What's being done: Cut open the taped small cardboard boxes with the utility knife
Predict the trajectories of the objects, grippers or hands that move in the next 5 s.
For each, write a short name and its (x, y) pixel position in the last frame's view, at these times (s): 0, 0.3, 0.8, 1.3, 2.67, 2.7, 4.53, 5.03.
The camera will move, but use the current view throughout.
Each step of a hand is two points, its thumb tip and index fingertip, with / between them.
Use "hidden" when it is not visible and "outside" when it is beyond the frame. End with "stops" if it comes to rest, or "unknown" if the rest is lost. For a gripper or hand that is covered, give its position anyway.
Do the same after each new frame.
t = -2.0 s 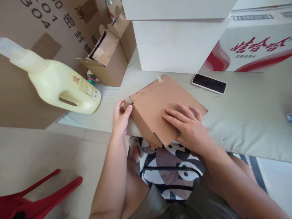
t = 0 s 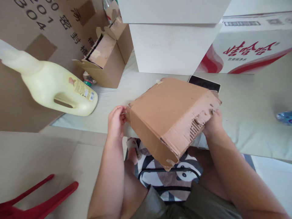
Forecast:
flat brown cardboard box with torn flaps: (171, 119) (169, 120) (167, 121) (166, 122) (163, 125) (163, 126) (169, 129) (170, 131)
right hand: (203, 102)/(201, 104) (197, 105)/(199, 104) (195, 105)/(197, 103) (192, 106)/(196, 107) (187, 110)/(191, 104) (187, 110)/(191, 104) unknown

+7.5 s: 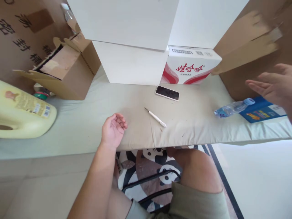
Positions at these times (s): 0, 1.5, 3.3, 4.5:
small brown cardboard box with tabbed flaps: (64, 73) (82, 117) (167, 130) (173, 126)
left hand: (116, 115)/(120, 117) (17, 150)/(28, 154) (161, 143)/(144, 131) (168, 146)/(167, 150)

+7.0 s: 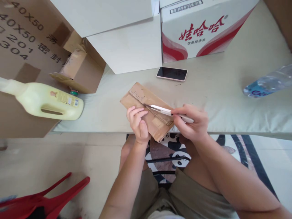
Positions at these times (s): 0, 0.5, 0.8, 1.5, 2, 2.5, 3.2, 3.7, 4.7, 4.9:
white utility knife: (169, 113) (170, 120) stops
right hand: (176, 114)/(170, 118) (176, 121)/(170, 127) (175, 122)/(171, 129) (175, 121)/(172, 127) stops

